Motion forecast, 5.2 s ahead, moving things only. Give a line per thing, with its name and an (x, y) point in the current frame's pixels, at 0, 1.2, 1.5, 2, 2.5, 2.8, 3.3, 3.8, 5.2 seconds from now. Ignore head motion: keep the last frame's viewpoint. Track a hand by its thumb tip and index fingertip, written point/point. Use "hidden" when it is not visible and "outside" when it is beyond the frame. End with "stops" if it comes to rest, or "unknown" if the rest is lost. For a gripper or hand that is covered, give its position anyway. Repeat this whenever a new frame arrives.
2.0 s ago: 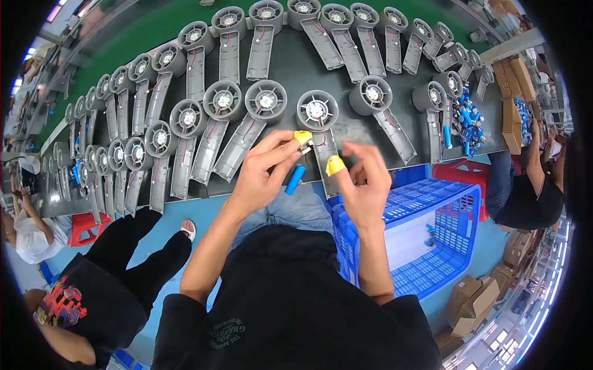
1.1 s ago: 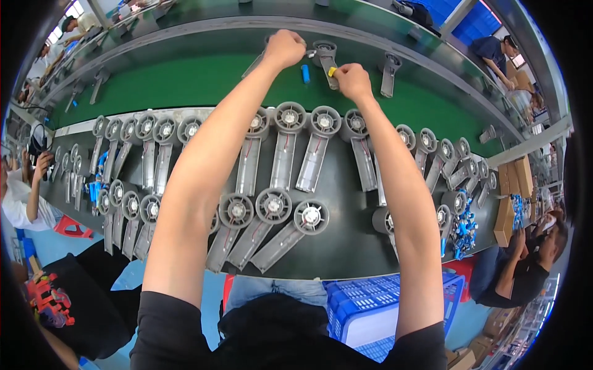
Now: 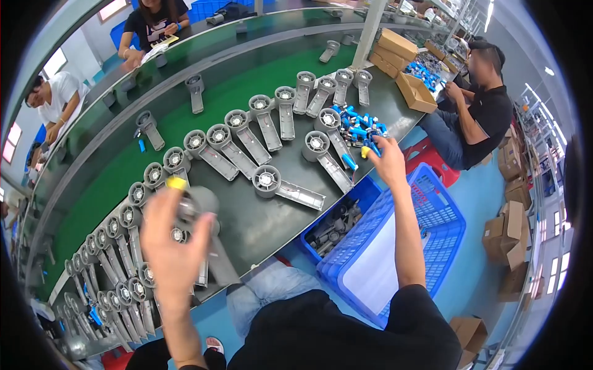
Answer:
gray fan housing: (206, 227) (245, 224) (240, 228) stops
blue battery with circuit board: (373, 146) (359, 162) (296, 208) (218, 257) (248, 237) (242, 240) (232, 245) (245, 247) (247, 243)
left hand: (203, 218)/(179, 190) (253, 224)/(235, 203) (268, 238)/(257, 218) (222, 261)/(216, 242) (254, 246)/(250, 247) (241, 236)/(240, 238) (237, 249)/(225, 228) (245, 252)/(236, 239) (244, 251)/(243, 240)
right hand: (370, 151)/(376, 136) (369, 171)/(365, 164) (320, 213)/(318, 200) (287, 233)/(276, 226) (271, 240)/(259, 231) (258, 237)/(250, 232) (256, 235)/(250, 229) (258, 241)/(253, 237) (258, 242)/(254, 235)

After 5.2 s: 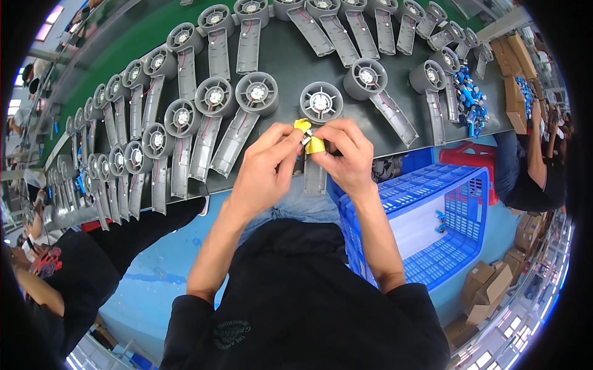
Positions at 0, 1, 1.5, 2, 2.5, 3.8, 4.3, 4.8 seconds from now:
gray fan housing: (319, 120) (319, 120) (319, 120) (319, 120) outside outside stops
blue battery with circuit board: (306, 140) (308, 138) (308, 142) (305, 136) outside (127, 43) stops
gray fan housing: hidden hidden hidden hidden (142, 0) (302, 103) (306, 113) (310, 113)
blue battery with circuit board: hidden hidden hidden hidden hidden hidden (457, 71) (445, 103)
left hand: (296, 149)/(301, 135) (292, 147)/(303, 132) (286, 155)/(306, 135) (292, 145)/(298, 131) outside (279, 163)/(274, 133) (318, 166)/(301, 138) (308, 146)/(309, 127)
right hand: (315, 144)/(318, 134) (314, 141)/(319, 132) (314, 144)/(320, 133) (319, 163)/(331, 137) outside (477, 123)/(478, 116) (466, 73)/(464, 67) (484, 88)/(466, 77)

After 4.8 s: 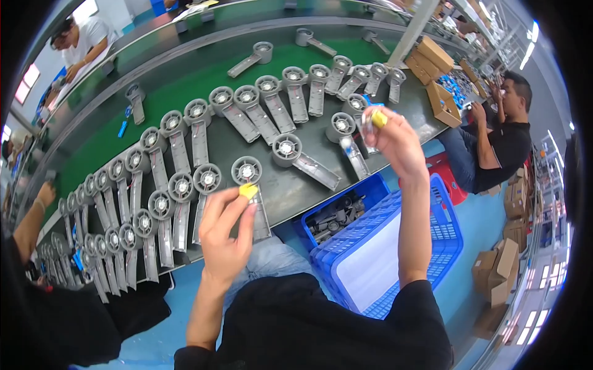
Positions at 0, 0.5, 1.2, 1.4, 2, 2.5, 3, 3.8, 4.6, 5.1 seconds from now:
gray fan housing: (250, 187) (250, 187) (250, 187) (250, 187) (250, 187) (250, 187) (250, 187) (250, 187) (253, 188) (119, 91)
blue battery with circuit board: (349, 143) (254, 225) (237, 206) (231, 204) (247, 203) (249, 205) (249, 208) (248, 225) (251, 203) (101, 101)
left hand: (250, 209)/(247, 195) (230, 228)/(223, 196) (250, 197)/(249, 198) (242, 204)/(235, 192) (247, 211)/(240, 198) (244, 212)/(240, 200) (245, 212)/(242, 200) (242, 217)/(245, 203) (245, 207)/(248, 196) (124, 96)/(129, 91)
right hand: (376, 116)/(362, 115) (284, 183)/(268, 179) (261, 201)/(254, 192) (258, 202)/(253, 192) (258, 202)/(253, 194) (258, 204)/(256, 194) (258, 203)/(257, 195) (257, 208)/(258, 199) (272, 224)/(273, 200) (141, 99)/(147, 90)

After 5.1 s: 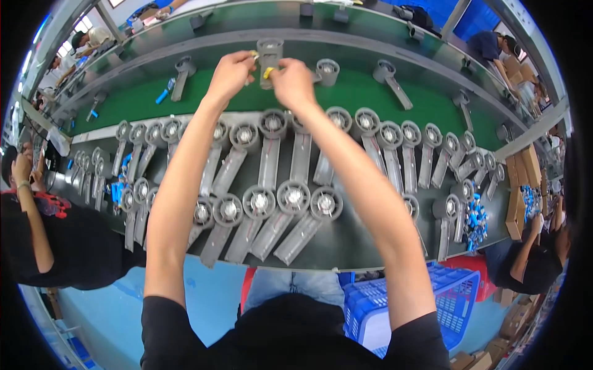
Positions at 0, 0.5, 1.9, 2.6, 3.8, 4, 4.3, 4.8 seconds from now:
gray fan housing: (270, 58) (249, 119) stops
blue battery with circuit board: (252, 63) (234, 150) stops
gray fan housing: (322, 73) (320, 74) (353, 236) (363, 241) stops
blue battery with circuit board: hidden hidden (491, 201) (362, 271) (333, 250) (335, 246) (342, 245) (343, 246)
left hand: (252, 58)/(256, 55) (284, 60)/(280, 56) (350, 255)/(346, 225) (344, 256)/(359, 243) (331, 245)/(334, 231) (332, 243)/(335, 234) (335, 248)/(341, 238) (331, 255)/(342, 237)
right hand: (271, 71)/(278, 64) (291, 76)/(295, 74) (504, 202)/(502, 188) (385, 258)/(375, 243) (347, 247)/(354, 238) stops

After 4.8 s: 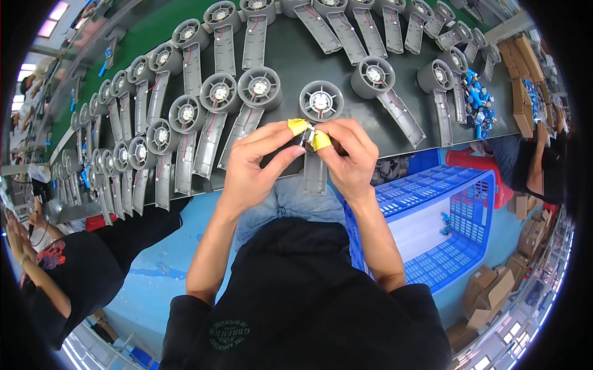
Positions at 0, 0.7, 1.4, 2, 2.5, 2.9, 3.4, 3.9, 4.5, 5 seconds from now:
blue battery with circuit board: (306, 139) (299, 153) (299, 153) (298, 155) (299, 155) (298, 154) (305, 142) (302, 150) (300, 154) (288, 140)
left hand: (295, 155)/(300, 128) (294, 152)/(302, 132) (295, 150)/(302, 133) (291, 151)/(304, 135) (294, 151)/(306, 135) (294, 150)/(309, 135) (294, 148)/(306, 131) (293, 150)/(305, 136) (291, 152)/(306, 138) (283, 114)/(293, 102)
right hand: (318, 138)/(320, 126) (318, 141)/(322, 131) (316, 140)/(324, 132) (316, 143)/(323, 134) (318, 142)/(327, 134) (317, 142)/(327, 132) (317, 139)/(324, 130) (317, 141)/(326, 132) (317, 143)/(324, 135) (329, 160)/(332, 134)

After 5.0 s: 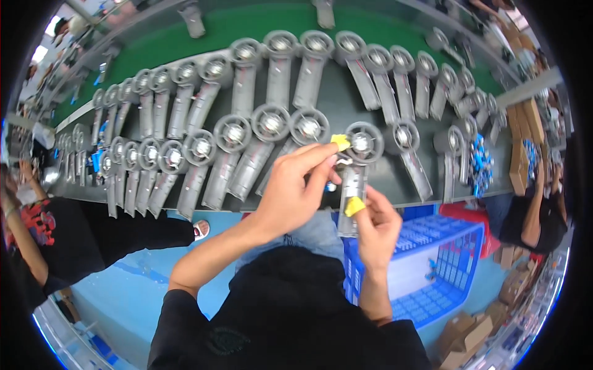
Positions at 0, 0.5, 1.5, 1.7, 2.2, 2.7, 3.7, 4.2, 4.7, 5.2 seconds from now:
gray fan housing: (358, 166) outside outside stops
blue battery with circuit board: (333, 181) (229, 22) (218, 10) stops
gray fan housing: (192, 18) (192, 18) (267, 140) (349, 185) (349, 168) (362, 170) stops
blue battery with circuit board: hidden hidden hidden (482, 151) (500, 147) (379, 198) (329, 195) (334, 180) stops
left hand: (331, 157)/(339, 147) outside (286, 144)/(268, 71) (364, 185)/(362, 143) (363, 164)/(357, 129) (387, 204)/(403, 162) (337, 186)/(338, 179) (329, 187)/(333, 170) (336, 189)/(339, 173) (335, 190)/(340, 174)
right hand: (354, 201)/(359, 179) (260, 7)/(264, 8) (493, 187)/(493, 181) (490, 154)/(490, 148) (502, 153)/(509, 143) (417, 203)/(421, 182) (348, 187)/(349, 173) (349, 187)/(352, 177) (345, 187)/(351, 176) (344, 189)/(353, 178)

